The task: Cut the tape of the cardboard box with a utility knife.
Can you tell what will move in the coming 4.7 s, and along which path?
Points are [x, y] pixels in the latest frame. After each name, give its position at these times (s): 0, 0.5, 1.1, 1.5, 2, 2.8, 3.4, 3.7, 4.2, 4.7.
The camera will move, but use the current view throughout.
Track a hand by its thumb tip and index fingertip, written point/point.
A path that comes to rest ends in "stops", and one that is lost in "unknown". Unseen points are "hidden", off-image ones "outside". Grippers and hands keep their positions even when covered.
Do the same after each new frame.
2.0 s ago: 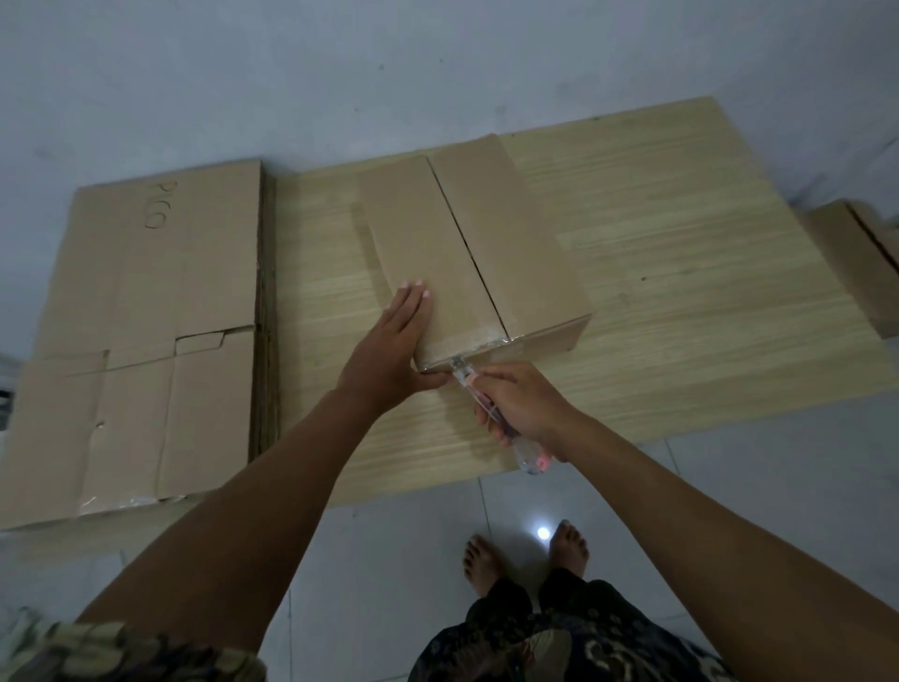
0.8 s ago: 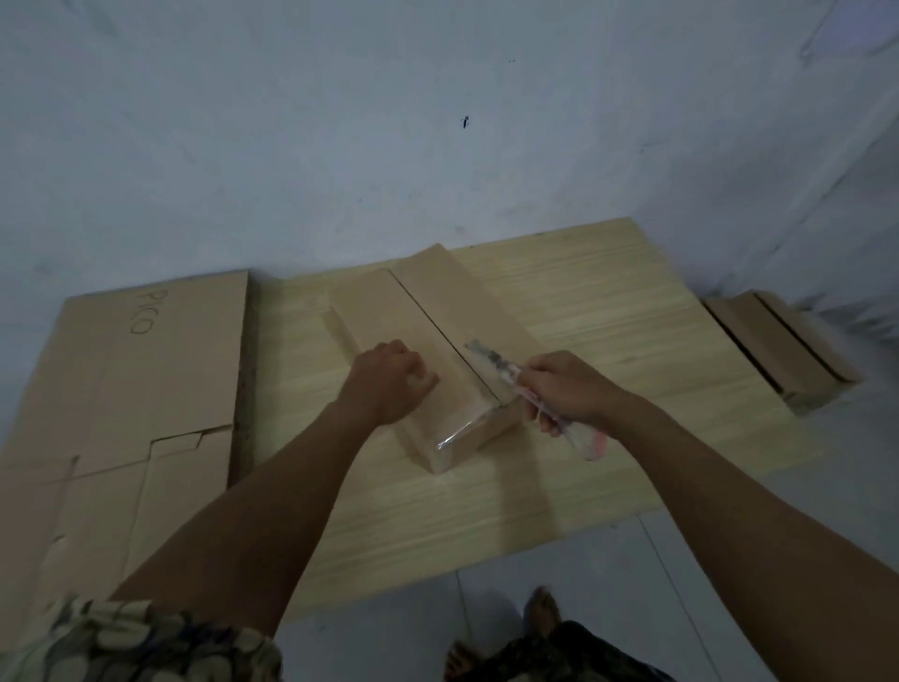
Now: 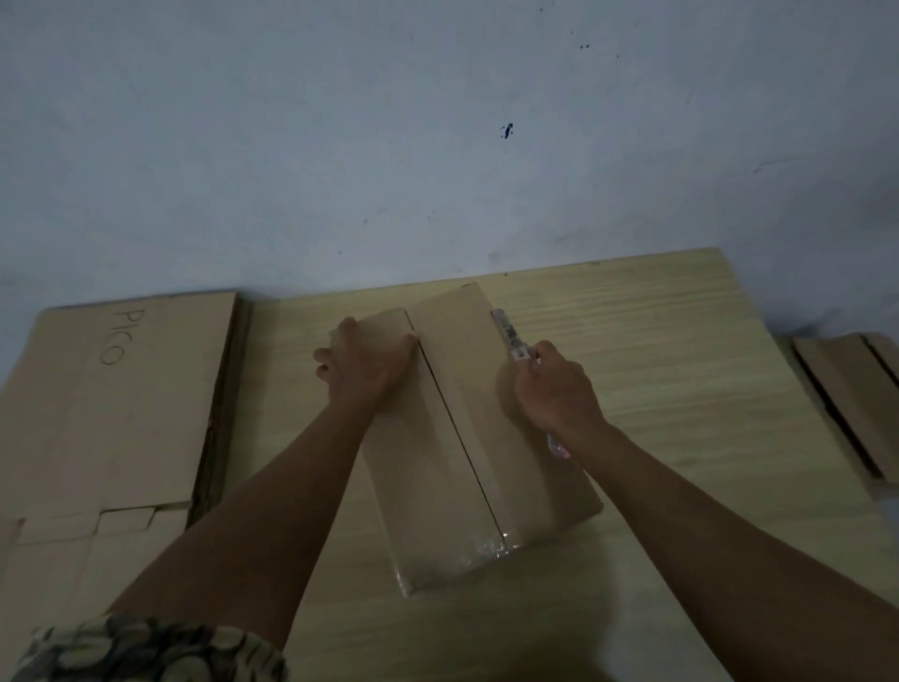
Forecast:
small brown cardboard box with yellow print inside: [461, 433] [405, 530] [403, 528] [402, 523] [400, 503] [394, 495] [390, 493] [391, 493] [395, 496] [403, 497]
clear and pink utility knife: [531, 380] [527, 391] [595, 457] [610, 439] [616, 444] [616, 468] [610, 502] [607, 495] [620, 541] [604, 487]
left hand: [416, 332]/[354, 324] [476, 419]/[435, 348] [496, 407]/[464, 376] [499, 400]/[477, 373] [495, 395]/[480, 371] [517, 399]/[496, 370] [520, 398]/[498, 368] [520, 401]/[496, 367] [514, 457]/[489, 403] [544, 496]/[495, 453]
right hand: [524, 352]/[524, 364] [523, 384]/[527, 392] [584, 445]/[572, 458] [590, 427]/[570, 430] [574, 436]/[555, 441] [565, 453]/[560, 469] [567, 482]/[558, 497] [555, 474]/[539, 481] [587, 520]/[571, 526] [594, 486]/[576, 449]

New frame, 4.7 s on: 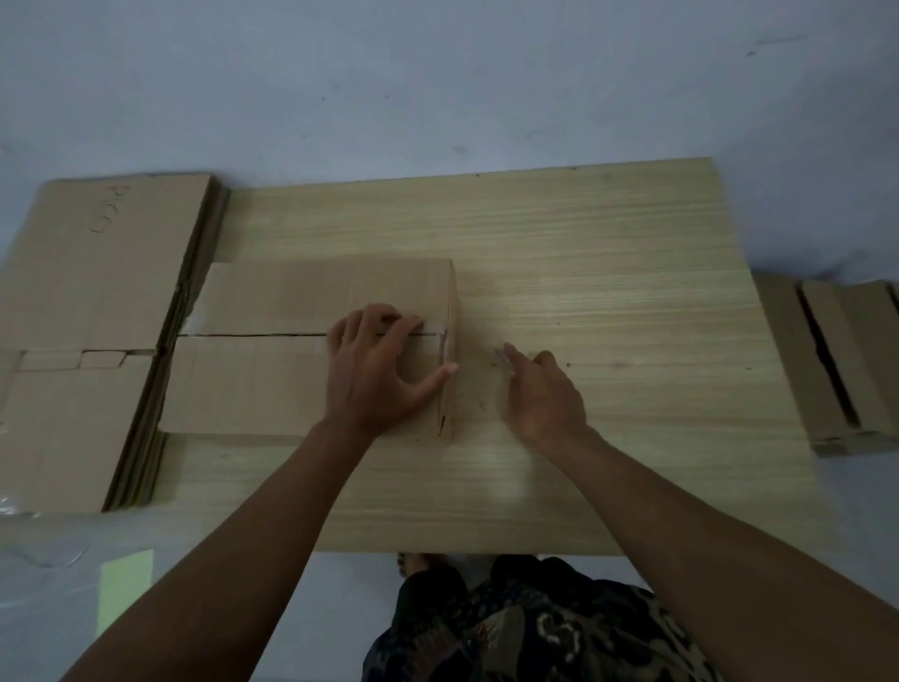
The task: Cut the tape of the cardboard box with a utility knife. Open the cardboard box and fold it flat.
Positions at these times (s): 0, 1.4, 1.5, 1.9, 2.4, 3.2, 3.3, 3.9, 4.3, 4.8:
small brown cardboard box with yellow print inside: [312, 346] [300, 356] [298, 360] [342, 297] [352, 301] [314, 348] [319, 348] [343, 343] [371, 369] [374, 366]
clear and pink utility knife: [511, 366] [385, 437] [366, 448] stops
left hand: [447, 363]/[410, 324] [395, 370]/[366, 342] [393, 368]/[367, 342] [378, 327]/[353, 327] [350, 333]/[332, 344] [235, 447]/[219, 449] [255, 430]/[233, 436] [286, 375]/[240, 358] [290, 352]/[255, 342] [283, 353]/[265, 352]
right hand: [515, 373]/[507, 341] [412, 320]/[414, 292] [408, 284]/[411, 274] [490, 212]/[499, 218] [409, 303]/[433, 255] [351, 299]/[411, 264] [352, 294]/[409, 269] [412, 318]/[431, 327] [427, 467]/[429, 421] [394, 344]/[401, 329]

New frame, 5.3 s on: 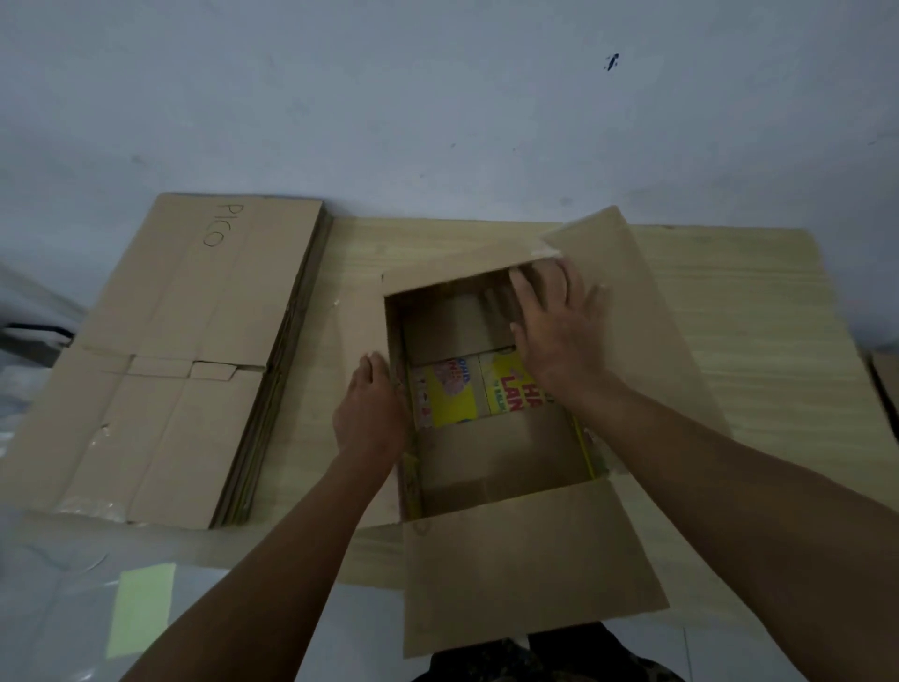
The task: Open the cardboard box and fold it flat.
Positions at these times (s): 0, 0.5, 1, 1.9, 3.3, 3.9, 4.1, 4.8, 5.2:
small brown cardboard box with yellow print inside: [499, 408] [498, 402] [496, 409] [472, 350] [410, 334] [396, 333] [400, 340] [451, 392] [444, 374]
left hand: [395, 386]/[371, 353] [404, 385]/[383, 348] [421, 370]/[403, 328] [486, 286]/[493, 262] [235, 342]/[359, 359] [347, 390]/[319, 417] [347, 381]/[322, 402] [415, 418]/[399, 419] [356, 390]/[168, 374]
right hand: [517, 327]/[522, 270] [524, 278]/[504, 266] [612, 309]/[681, 285] [566, 290]/[571, 286] [536, 318]/[517, 312] [600, 325]/[509, 316] [592, 358]/[530, 356] [564, 410]/[590, 388] [430, 433]/[445, 371]

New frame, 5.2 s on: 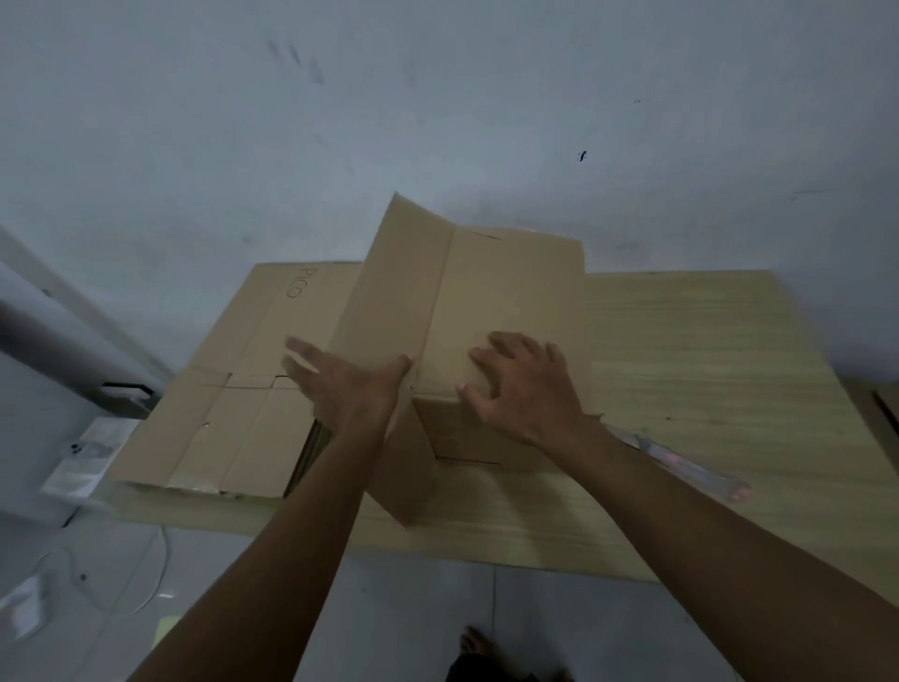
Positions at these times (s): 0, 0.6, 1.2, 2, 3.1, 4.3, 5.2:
small brown cardboard box with yellow print inside: [471, 345] [461, 332] [462, 383] [480, 303] [490, 381] [526, 422] [392, 343]
left hand: [410, 356]/[291, 342] [468, 243]/[442, 235] [439, 256]/[398, 258] [415, 208]/[382, 176] [455, 265]/[419, 216] [510, 367]/[482, 342] [335, 256]/[317, 279]
right hand: [461, 383]/[471, 348] [483, 278]/[497, 300] [512, 265]/[537, 302] [528, 230]/[524, 258] [638, 289]/[668, 283] [603, 378]/[610, 386] [482, 310]/[479, 304]

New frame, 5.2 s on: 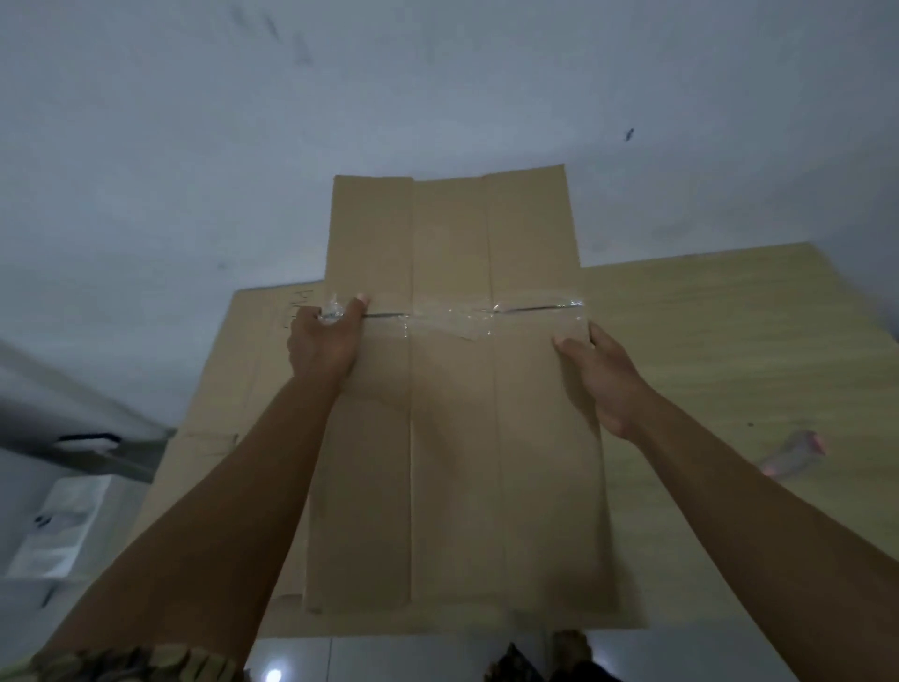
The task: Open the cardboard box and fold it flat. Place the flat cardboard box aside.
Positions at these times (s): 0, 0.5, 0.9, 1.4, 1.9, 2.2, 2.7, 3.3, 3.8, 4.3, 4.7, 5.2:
small brown cardboard box with yellow print inside: [457, 394] [341, 396] [250, 434] [268, 437] [266, 438] [266, 423] stops
left hand: [363, 290]/[336, 316] [240, 374]/[239, 369] [160, 406]/[168, 399] [203, 422]/[183, 418] [207, 420]/[166, 406] [278, 396]/[261, 365] [681, 413]/[662, 359] outside outside outside outside/[871, 468] outside
right hand: [556, 338]/[550, 331] [426, 335]/[429, 340] [337, 378]/[344, 372] [332, 401]/[365, 380] [324, 404]/[362, 380] [358, 389]/[385, 365] [793, 458]/[833, 418] outside outside outside outside outside

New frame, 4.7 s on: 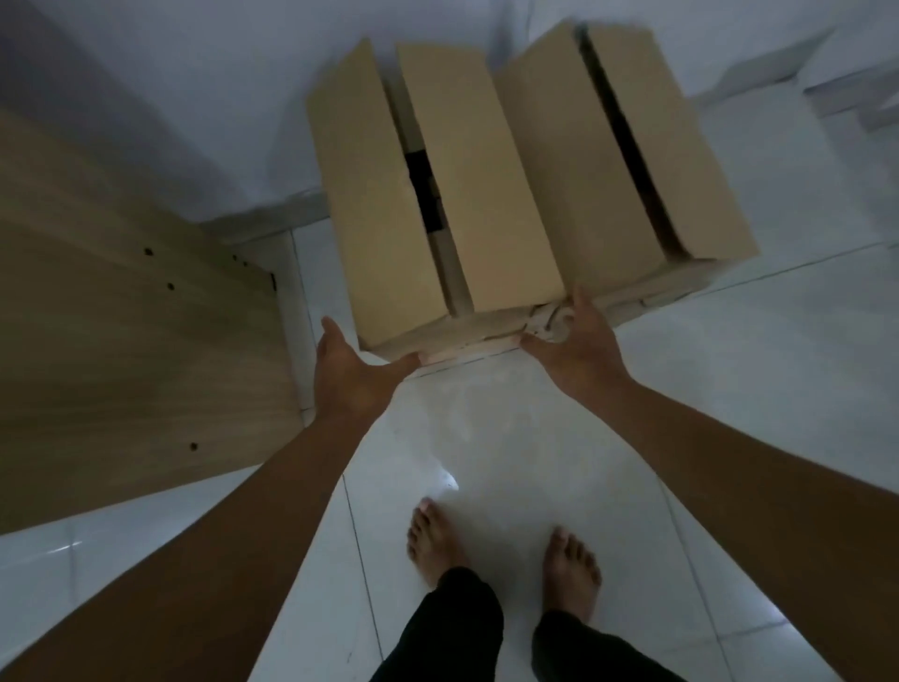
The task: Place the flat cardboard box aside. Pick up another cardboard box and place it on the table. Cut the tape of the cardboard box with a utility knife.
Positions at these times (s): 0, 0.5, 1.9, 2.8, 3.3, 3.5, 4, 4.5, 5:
larger brown taped cardboard box: [428, 204] [436, 203] hidden hidden hidden hidden outside hidden hidden
left hand: [426, 350]/[328, 315] [398, 304]/[343, 277] unknown
right hand: [515, 336]/[563, 290] [508, 281]/[560, 240] unknown

